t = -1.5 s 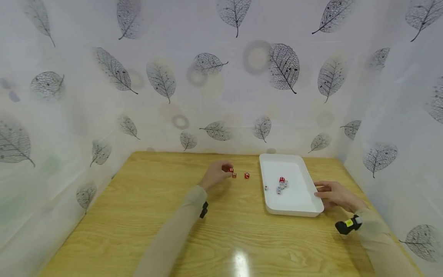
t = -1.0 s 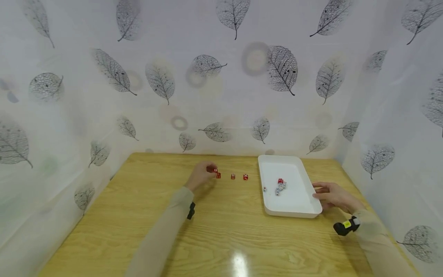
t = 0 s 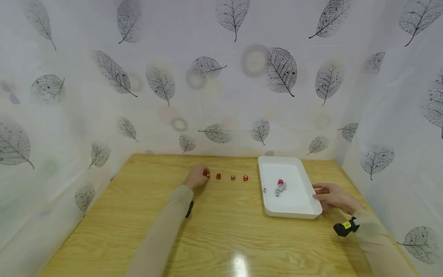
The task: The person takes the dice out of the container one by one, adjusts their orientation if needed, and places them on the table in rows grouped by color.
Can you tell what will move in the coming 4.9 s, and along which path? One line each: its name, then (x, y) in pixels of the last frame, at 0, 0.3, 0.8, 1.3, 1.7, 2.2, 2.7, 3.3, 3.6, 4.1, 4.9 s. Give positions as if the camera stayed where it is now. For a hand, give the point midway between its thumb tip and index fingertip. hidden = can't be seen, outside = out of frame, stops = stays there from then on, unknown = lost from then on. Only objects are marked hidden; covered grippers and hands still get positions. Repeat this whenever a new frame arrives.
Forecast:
left hand: (208, 177) (208, 177) (206, 177) (206, 177) (206, 177) (206, 176) (204, 178) (215, 180) (227, 181) (245, 184) (266, 181)

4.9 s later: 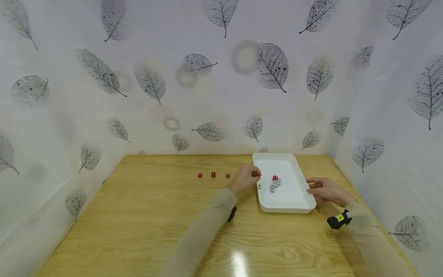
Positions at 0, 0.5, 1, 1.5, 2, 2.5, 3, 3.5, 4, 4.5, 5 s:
large red die: (275, 178) (275, 178) (275, 178) (275, 180) (275, 183) (274, 184) (272, 181) (262, 180) (252, 178) (236, 182) (218, 186)
left hand: (260, 178) (271, 179) (275, 181) (274, 183) (276, 184) (274, 188) (275, 184) (265, 182) (254, 180) (238, 185) (219, 189)

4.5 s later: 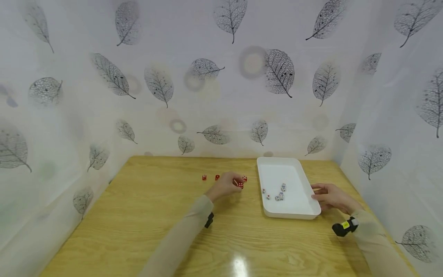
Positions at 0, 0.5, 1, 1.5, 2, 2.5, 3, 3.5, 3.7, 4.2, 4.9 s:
large red die: (240, 185) (222, 189) (205, 184) (193, 178) stops
left hand: (242, 188) (224, 191) (206, 187) (193, 182) (193, 178) (191, 178) (192, 177) (195, 173) (202, 173) (221, 172) (240, 175)

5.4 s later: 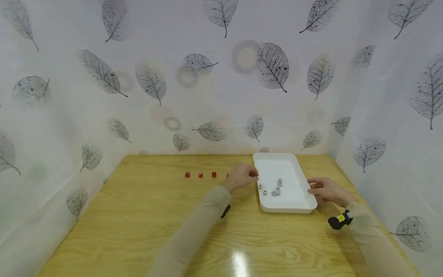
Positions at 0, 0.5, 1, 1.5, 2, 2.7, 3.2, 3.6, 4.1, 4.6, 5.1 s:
small white die: (264, 192) (265, 192) (267, 191) (266, 188) (259, 180) (246, 186) stops
left hand: (258, 178) (268, 190) (266, 194) (265, 191) (262, 181) (247, 189) (246, 190) (247, 189) (247, 187) (246, 185) (260, 182)

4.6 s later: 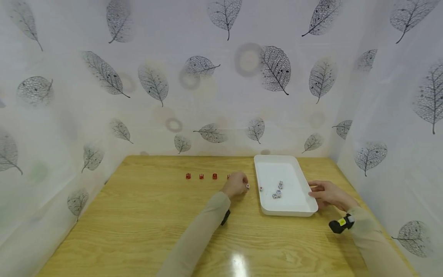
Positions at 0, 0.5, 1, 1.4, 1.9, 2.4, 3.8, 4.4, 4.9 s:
white die with dark pips: (274, 195) (274, 195) hidden hidden hidden (271, 185) (235, 184) stops
left hand: (247, 187) (261, 184) (276, 194) (274, 198) (275, 197) (273, 188) (236, 185) stops

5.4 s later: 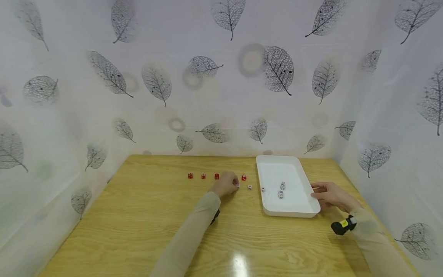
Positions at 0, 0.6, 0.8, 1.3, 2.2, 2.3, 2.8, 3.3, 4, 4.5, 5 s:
white die with dark pips: (280, 195) (280, 195) (280, 195) (280, 195) (280, 195) (280, 195) (280, 195) (279, 195) (278, 193) (268, 185) (251, 182)
left hand: (238, 188) (238, 185) (238, 185) (252, 183) (282, 197) (284, 198) (283, 199) (280, 198) (280, 196) (270, 188) (253, 186)

